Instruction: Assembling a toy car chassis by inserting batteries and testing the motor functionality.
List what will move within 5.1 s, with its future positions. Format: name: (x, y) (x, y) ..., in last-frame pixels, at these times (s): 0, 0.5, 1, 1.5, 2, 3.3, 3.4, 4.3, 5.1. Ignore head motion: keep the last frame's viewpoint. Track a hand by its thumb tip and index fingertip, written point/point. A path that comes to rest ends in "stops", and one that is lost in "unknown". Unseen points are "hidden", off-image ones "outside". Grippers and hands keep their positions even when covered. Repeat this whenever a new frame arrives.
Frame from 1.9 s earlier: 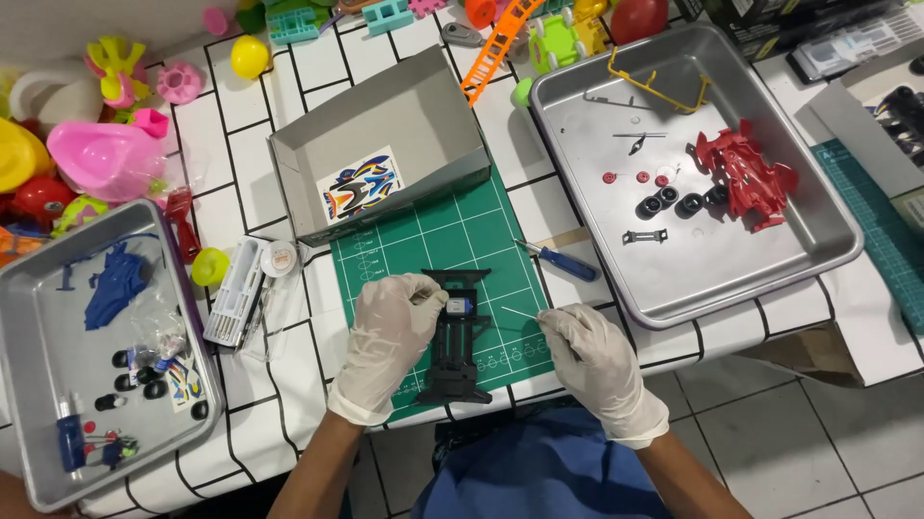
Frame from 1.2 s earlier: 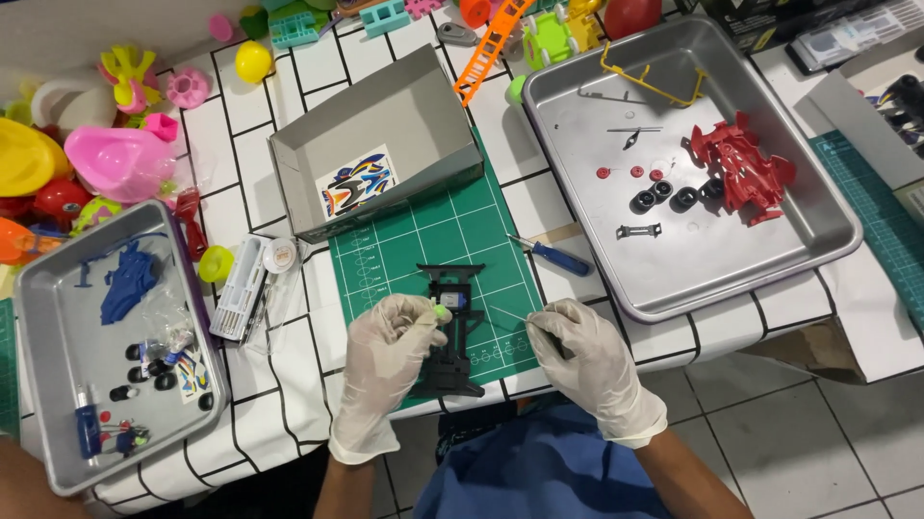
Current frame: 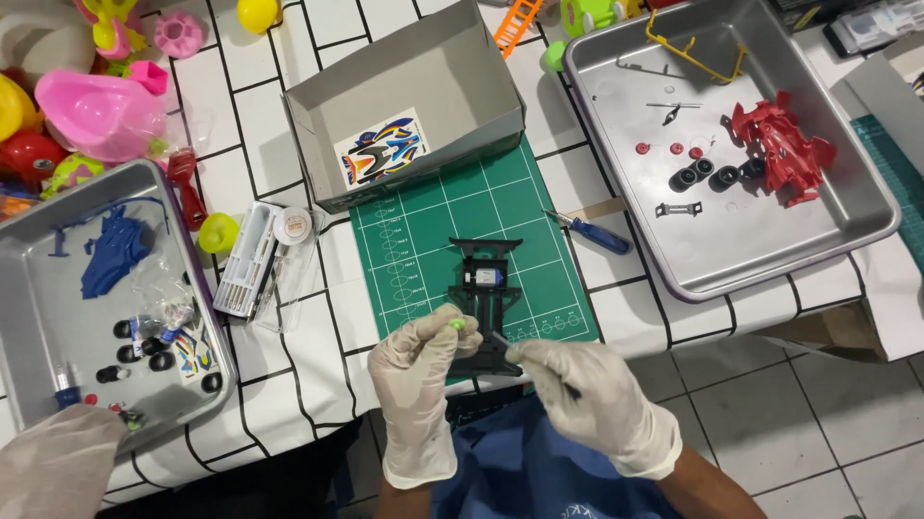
small green gear: (456, 324) (481, 380) (487, 381) (494, 381) (501, 381) (500, 299) (490, 278) (464, 264) (463, 259)
thin metal axle rod: (501, 340) (498, 402) (505, 400) (513, 397) (512, 383) (512, 300) (503, 279) (478, 264) (490, 260)
left hand: (454, 327)/(455, 315) (481, 386)/(477, 373) (499, 394)/(489, 384) (508, 386)/(482, 382) (493, 399)/(435, 350) (465, 327)/(437, 274) (465, 307)/(441, 265) (457, 286)/(450, 261) (443, 289)/(454, 249)
right hand: (526, 367)/(521, 352) (521, 424)/(513, 408) (528, 423)/(520, 405) (541, 412)/(525, 417) (533, 398)/(518, 396) (528, 317)/(518, 309) (516, 283)/(510, 278) (502, 269)/(487, 261) (519, 272)/(510, 260)

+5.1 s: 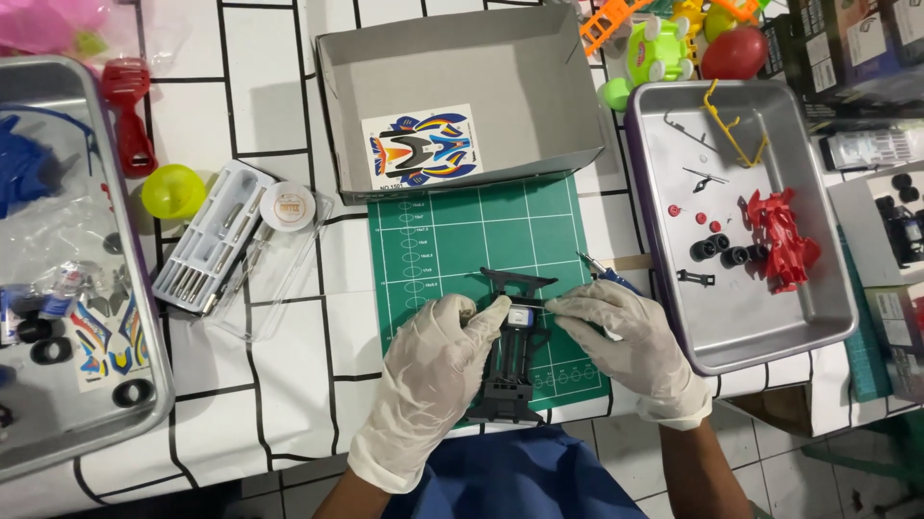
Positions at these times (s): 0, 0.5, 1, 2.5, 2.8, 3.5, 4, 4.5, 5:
small green gear: (501, 297) (502, 299) (501, 299) (512, 325) (528, 343) (525, 347) (511, 351) (497, 355) (482, 359)
thin metal axle rod: (525, 301) (522, 303) (523, 305) (536, 322) (539, 332) (533, 345) (532, 354) (551, 349) (569, 345)
left hand: (472, 326)/(506, 290) (493, 327)/(500, 296) (490, 326)/(503, 294) (506, 334)/(518, 303) (533, 353)/(540, 320) (527, 356)/(535, 328) (520, 358)/(544, 334) (538, 470)/(543, 436) (490, 376)/(494, 338)
right hand: (555, 321)/(550, 307) (547, 309)/(555, 316) (547, 314)/(555, 317) (555, 325)/(571, 315) (559, 331)/(568, 322) (556, 344)/(560, 337) (561, 372)/(542, 363) (580, 465)/(558, 456) (586, 369)/(569, 332)

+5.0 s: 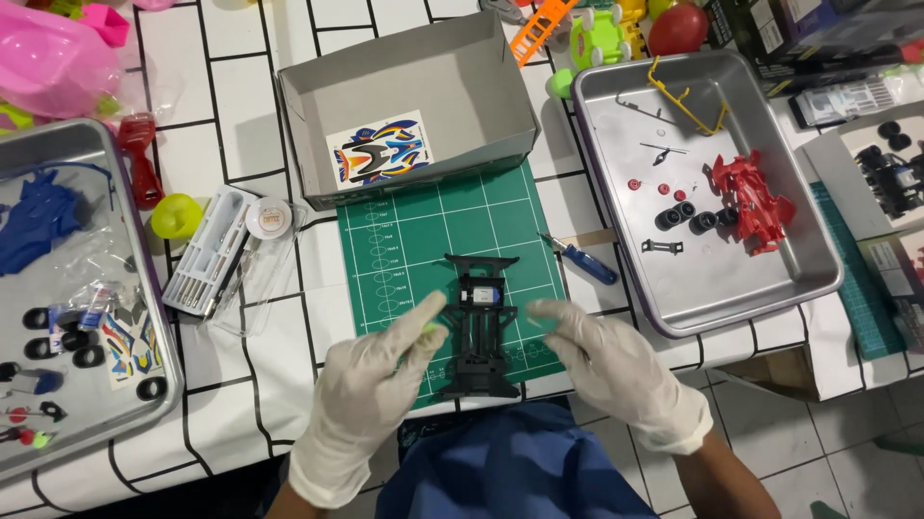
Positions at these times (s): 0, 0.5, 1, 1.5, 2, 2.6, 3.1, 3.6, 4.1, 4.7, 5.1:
small green gear: (429, 329) (445, 274) hidden hidden hidden hidden (468, 281) hidden hidden hidden hidden
thin metal axle rod: (533, 320) (517, 288) (522, 288) (515, 289) (511, 287) (496, 284) (488, 284) stops
left hand: (442, 346)/(433, 306) (458, 277)/(454, 248) (449, 279)/(450, 253) (458, 288)/(459, 276) (467, 290)/(469, 276) (469, 288)/(471, 278) (460, 281)/(466, 270) (464, 282)/(464, 267) (465, 282)/(465, 265) (468, 282)/(466, 265) (459, 274)/(466, 268)
right hand: (552, 342)/(532, 308) (530, 289)/(521, 280) (546, 298)/(531, 290) (531, 298)/(523, 293) (531, 293)/(522, 293) (510, 297)/(509, 287) (513, 293)/(512, 280) (508, 280)/(514, 262) (499, 289)/(500, 269) (511, 286)/(511, 278) (514, 284)/(513, 277)

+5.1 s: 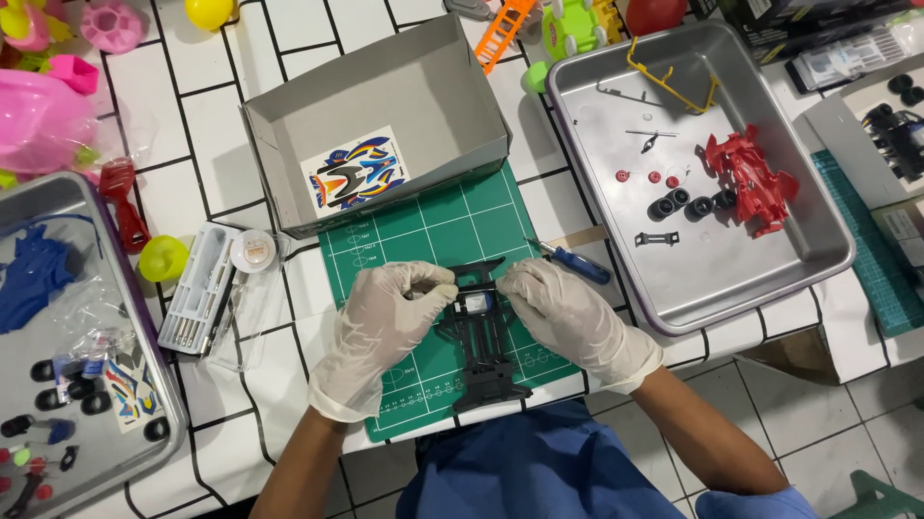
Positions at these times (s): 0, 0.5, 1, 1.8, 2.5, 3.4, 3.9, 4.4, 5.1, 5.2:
black toy car chassis with motor: (482, 337) (483, 337) (483, 337) (484, 336) (485, 334) (489, 333) (483, 338) (488, 334) (462, 332) (459, 332)
left hand: (445, 292)/(452, 284) (448, 290)/(453, 282) (460, 292)/(452, 282) (448, 293)/(455, 285) (450, 291)/(453, 282) (452, 293)/(454, 284) (439, 303)/(453, 286) (450, 312)/(450, 289) (442, 301)/(440, 253) (439, 292)/(446, 248)
right hand: (504, 295)/(502, 288) (504, 300)/(500, 288) (498, 294)/(501, 286) (512, 295)/(507, 284) (508, 297)/(499, 284) (514, 296)/(503, 282) (518, 295)/(510, 271) (523, 297)/(518, 283) (474, 284)/(471, 277) (483, 287)/(478, 282)

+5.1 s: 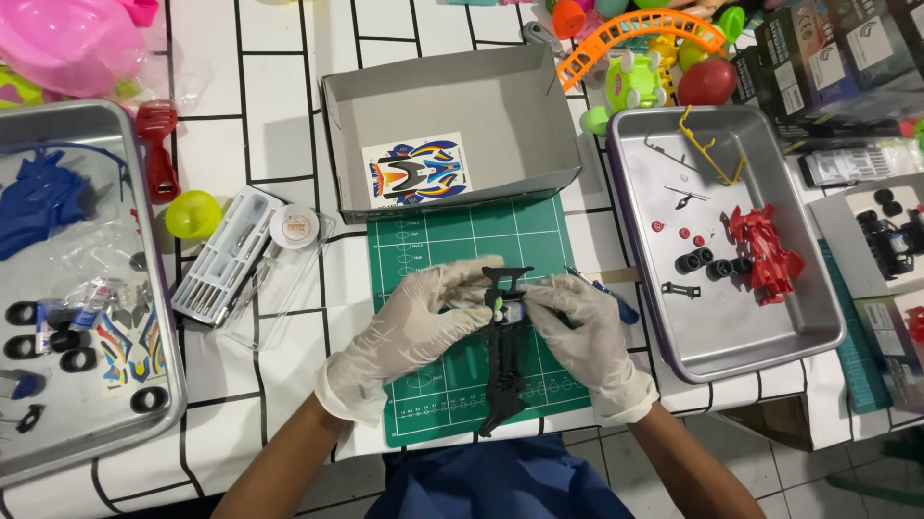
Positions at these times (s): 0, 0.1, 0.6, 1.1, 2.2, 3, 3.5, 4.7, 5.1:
black toy car chassis with motor: (505, 349) (500, 348) (498, 348) (511, 347) (523, 348) (500, 333) (500, 351) (534, 408) (529, 509)
small green gear: (498, 304) (498, 302) (508, 298) (524, 299) (538, 300) (500, 287) (506, 311) (526, 374) (509, 482)
thin metal axle rod: (513, 301) (511, 300) hidden hidden hidden (521, 292) (527, 315) (546, 369) (529, 474)
left hand: (501, 314)/(504, 267) (504, 306)/(510, 263) (512, 306)/(526, 266) (529, 303)/(532, 266) (546, 297)/(532, 285) (515, 283)/(531, 272) (512, 306)/(525, 292) (523, 378)/(521, 347) (473, 462)/(456, 446)
right hand: (516, 304)/(516, 295) (520, 308)/(518, 301) (520, 322)/(518, 312) (526, 328)/(530, 281) (524, 321)/(531, 286) (545, 308)/(544, 293) (551, 323)/(547, 325) (576, 377)/(576, 375) (593, 497)/(602, 490)

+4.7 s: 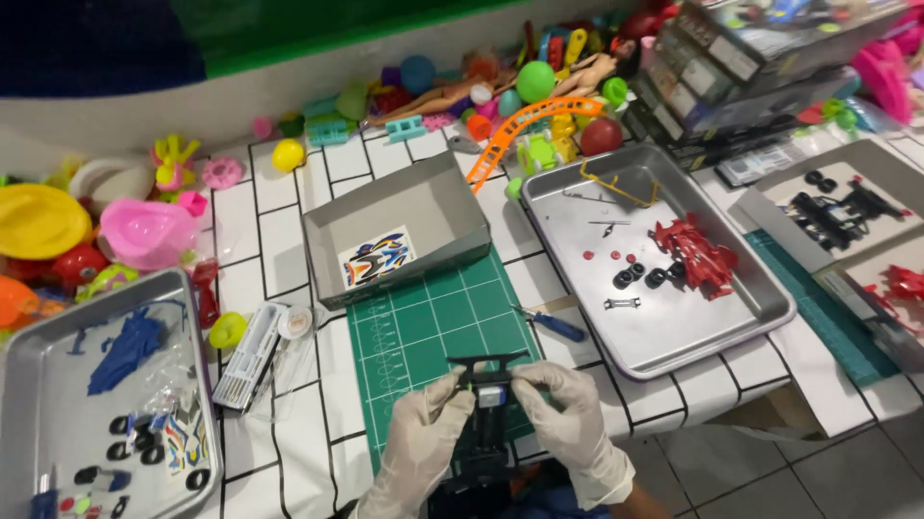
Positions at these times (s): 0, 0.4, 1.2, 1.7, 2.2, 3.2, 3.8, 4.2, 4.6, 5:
black toy car chassis with motor: (488, 420) outside outside (521, 506) (524, 482) (455, 379) stops
small green gear: (474, 389) (481, 493) (524, 514) (496, 471) (501, 450) (432, 346) stops
thin metal axle rod: (492, 383) (501, 484) (548, 501) (519, 457) (524, 443) (449, 338) stops
left hand: (470, 393)/(475, 371) (466, 491)/(451, 479) (502, 518)/(502, 518) (483, 478)/(476, 463) (485, 450)/(479, 442) (425, 362)/(419, 339) (415, 381)/(411, 358) (415, 382)/(415, 351) (413, 407)/(407, 370) (382, 467)/(353, 435)
right hand: (516, 384)/(516, 382) (545, 487)/(547, 476) (586, 505)/(577, 495) (552, 449)/(548, 441) (562, 447)/(564, 427) (472, 343)/(466, 335) (483, 356)/(472, 338) (479, 354)/(469, 338) (494, 368)/(479, 338) (502, 381)/(488, 379)

